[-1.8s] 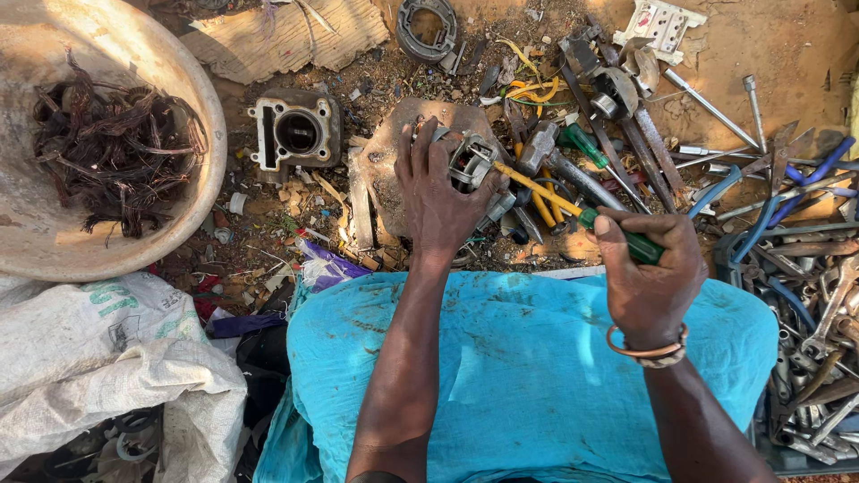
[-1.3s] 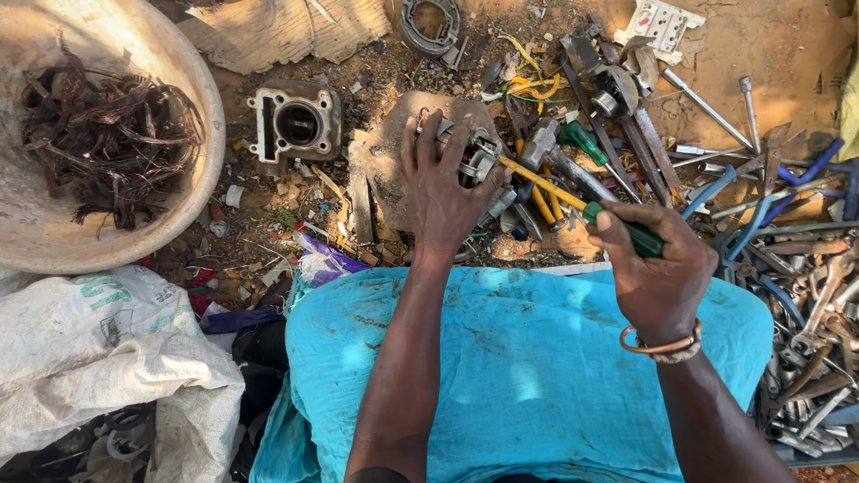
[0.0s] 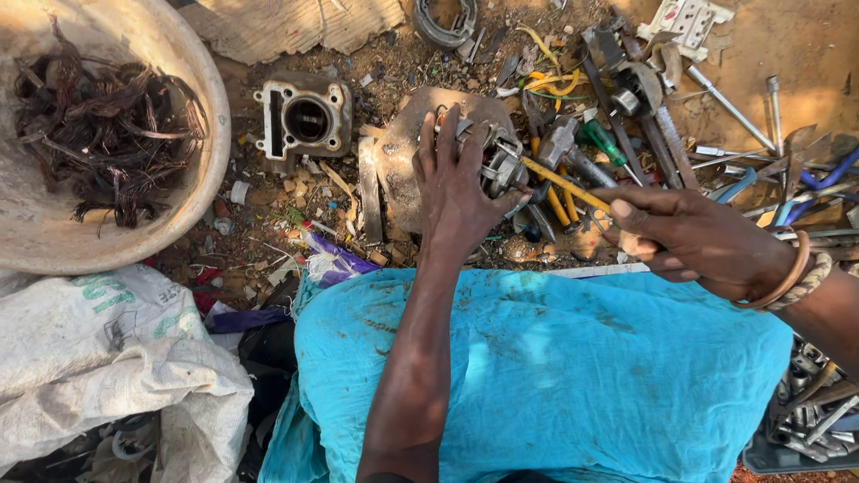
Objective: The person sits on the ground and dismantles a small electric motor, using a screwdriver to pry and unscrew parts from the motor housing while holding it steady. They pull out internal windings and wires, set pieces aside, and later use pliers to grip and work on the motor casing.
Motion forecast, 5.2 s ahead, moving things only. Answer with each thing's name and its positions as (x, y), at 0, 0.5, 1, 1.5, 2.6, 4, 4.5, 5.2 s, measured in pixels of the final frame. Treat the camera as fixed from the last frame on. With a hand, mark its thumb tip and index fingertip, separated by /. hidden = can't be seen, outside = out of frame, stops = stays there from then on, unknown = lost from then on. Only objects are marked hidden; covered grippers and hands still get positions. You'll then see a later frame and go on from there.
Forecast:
small electric motor: (494, 161) (487, 141) (485, 152) (470, 155) (459, 134) (431, 147) (433, 146) (405, 163)
yellow-shafted screwdriver with green handle: (601, 205) (575, 159) (582, 178) (559, 191) (543, 157) (512, 200) (521, 181) (549, 237)
left hand: (523, 200)/(484, 124) (510, 165)/(476, 103) (515, 181)/(476, 125) (504, 185)/(459, 133) (487, 141)/(451, 105) (461, 157)/(419, 132) (457, 158)/(415, 133) (434, 197)/(380, 152)
right hand: (618, 211)/(604, 206) (582, 170)/(582, 150) (585, 196)/(587, 184) (567, 204)/(554, 182) (557, 170)/(552, 156) (511, 214)/(508, 187) (527, 199)/(526, 173) (561, 252)/(558, 229)

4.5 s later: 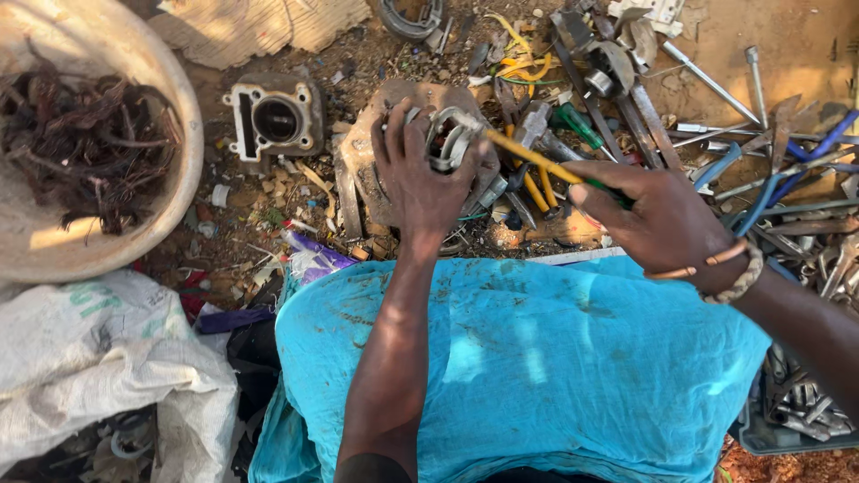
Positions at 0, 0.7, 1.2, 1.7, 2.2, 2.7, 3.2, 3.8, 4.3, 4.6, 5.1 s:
small electric motor: (448, 140) (407, 172) stops
yellow-shafted screwdriver with green handle: (564, 174) (588, 243) (561, 258) (531, 275) stops
steel hammer: (553, 145) (553, 145) (544, 155) (550, 156) (594, 109) (684, 205) (471, 243) (468, 251) (454, 269) (602, 367) (508, 133)
flat metal chisel bar: (348, 196) (348, 196) (331, 200) (262, 172) (423, 206) (401, 200) (391, 205) (381, 216) (371, 221) (372, 219) (239, 182)
left hand: (480, 151)/(429, 123) (457, 200)/(389, 148) (358, 227)/(318, 217) (292, 235)/(275, 226) (427, 244)/(408, 232) (398, 234)/(382, 237) (397, 230)/(377, 227) (395, 239)/(374, 240) (389, 241)/(364, 233) (386, 241)/(367, 241) (266, 224)/(273, 228)
right hand: (576, 197)/(570, 164) (603, 254)/(597, 227) (554, 193)/(579, 165) (556, 185)/(577, 163) (594, 149)/(617, 146) (677, 254)/(614, 240) (474, 266)/(467, 276) (469, 273)/(465, 291) (462, 285)/(461, 295) (555, 345)/(529, 315) (528, 167)/(540, 142)

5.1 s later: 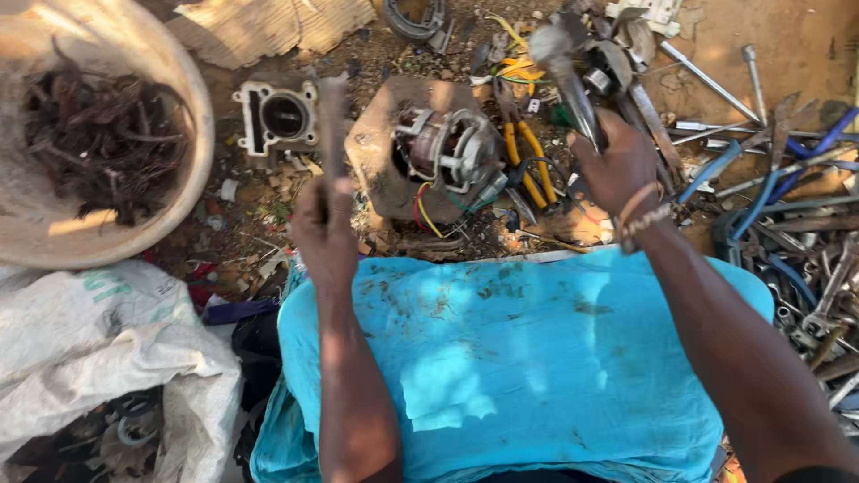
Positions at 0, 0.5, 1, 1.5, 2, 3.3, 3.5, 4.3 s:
small electric motor: (450, 148) (450, 148) (450, 148) (447, 156) (437, 154) (403, 155) (404, 157) (411, 157)
yellow-shafted screwdriver with green handle: (557, 243) (557, 243) (557, 243) (557, 243) (557, 243) (531, 248) (546, 238) (546, 222)
steel hammer: (572, 91) (534, 137) stops
flat metal chisel bar: (331, 141) (290, 166) (307, 182) (290, 188) stops
steel-shafted screwdriver with green handle: (569, 118) (569, 118) (579, 128) (570, 179) (589, 165) (644, 145) stops
left hand: (343, 183)/(344, 191) (316, 197)/(294, 196) (374, 170)/(347, 152) (474, 169)/(411, 116) (465, 171)/(416, 120) (439, 176)/(392, 124) (438, 178)/(388, 125) (428, 189)/(384, 139)
right hand: (569, 139)/(580, 118) (551, 194)/(545, 164) (589, 137)/(577, 110) (601, 200)/(609, 169) (614, 188)/(624, 163) (548, 253)/(542, 245) (560, 256)/(560, 242) (522, 244)/(523, 240)

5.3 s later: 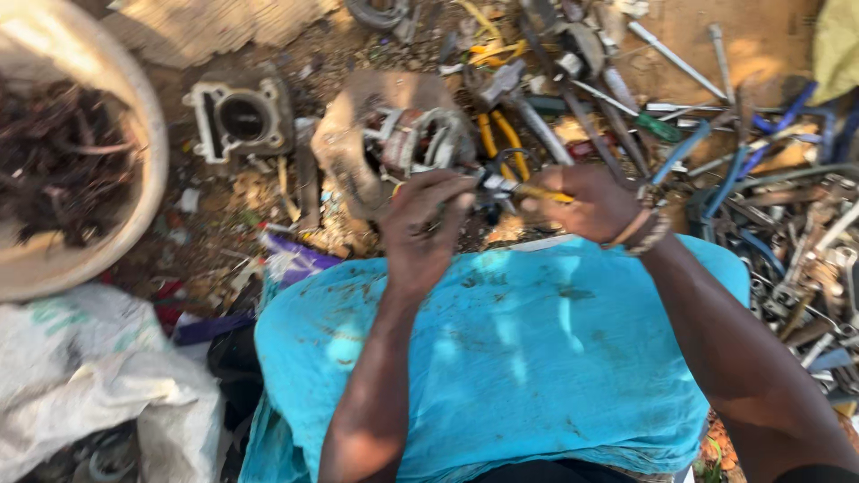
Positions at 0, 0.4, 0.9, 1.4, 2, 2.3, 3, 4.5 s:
yellow-shafted screwdriver with green handle: (557, 197) (541, 209) (542, 223) (542, 223) (542, 223) (542, 223) (542, 223) (575, 206)
blue-handled metal snips: (729, 137) (729, 137) (731, 130) (718, 179) (532, 227) (526, 225) (580, 212) (658, 131)
left hand: (467, 198)/(467, 181) (448, 197)/(449, 177) (457, 183)/(468, 169) (446, 186)/(459, 175) (433, 196)/(447, 185) (440, 201)/(452, 192) (112, 182)/(96, 153) (394, 165)/(365, 134)
right hand: (531, 212)/(530, 198) (530, 223)/(522, 212) (713, 154)/(746, 147) (733, 197)/(733, 162) (579, 263)/(558, 190) (576, 260)/(551, 192) (562, 234)/(577, 184) (596, 224)/(585, 202)

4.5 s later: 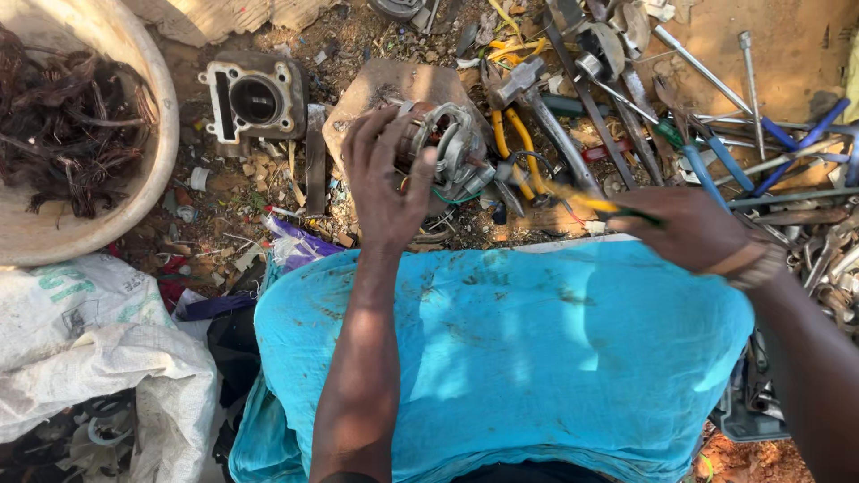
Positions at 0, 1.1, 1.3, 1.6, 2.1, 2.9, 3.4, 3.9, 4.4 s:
yellow-shafted screwdriver with green handle: (601, 207) (587, 155) (555, 155) (548, 180) (543, 175) (542, 184) (542, 180) (542, 192) (539, 181)
left hand: (431, 153)/(405, 120) (479, 152)/(403, 98) (480, 153)/(391, 95) (475, 155)/(412, 104) (471, 152)/(420, 108) (470, 156)/(423, 105) (460, 145)/(419, 105) (460, 160)/(414, 109) (459, 157)/(415, 107)
right hand: (622, 225)/(613, 203) (582, 173)/(591, 143) (568, 174)/(577, 137) (561, 201)/(564, 172) (563, 201)/(558, 186) (554, 201)/(547, 181) (544, 202)/(549, 177) (545, 217)/(538, 206) (543, 213)/(544, 182)

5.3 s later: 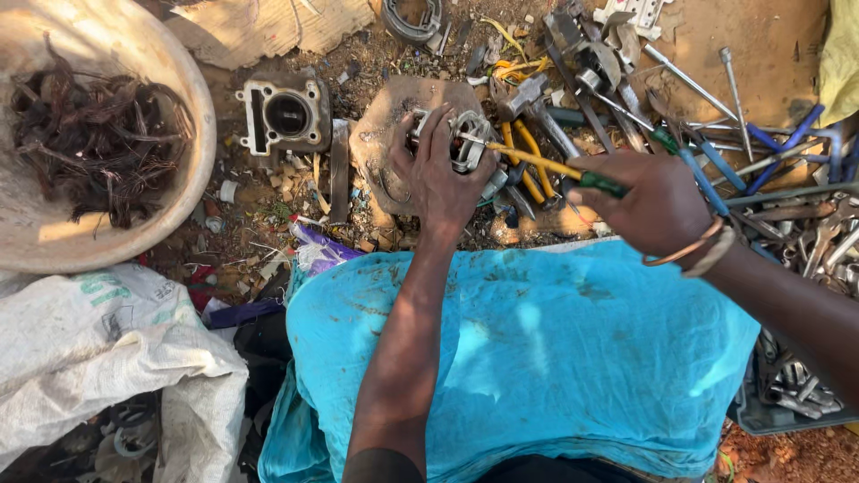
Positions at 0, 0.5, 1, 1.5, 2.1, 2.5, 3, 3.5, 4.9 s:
right hand: (582, 190)/(575, 173) (582, 183)/(586, 187) (579, 181)/(572, 196) (583, 187)/(582, 179) (588, 195)/(589, 176) (579, 190)/(589, 176) (592, 190)/(598, 167) (614, 187)/(620, 189) (606, 192)/(615, 199)

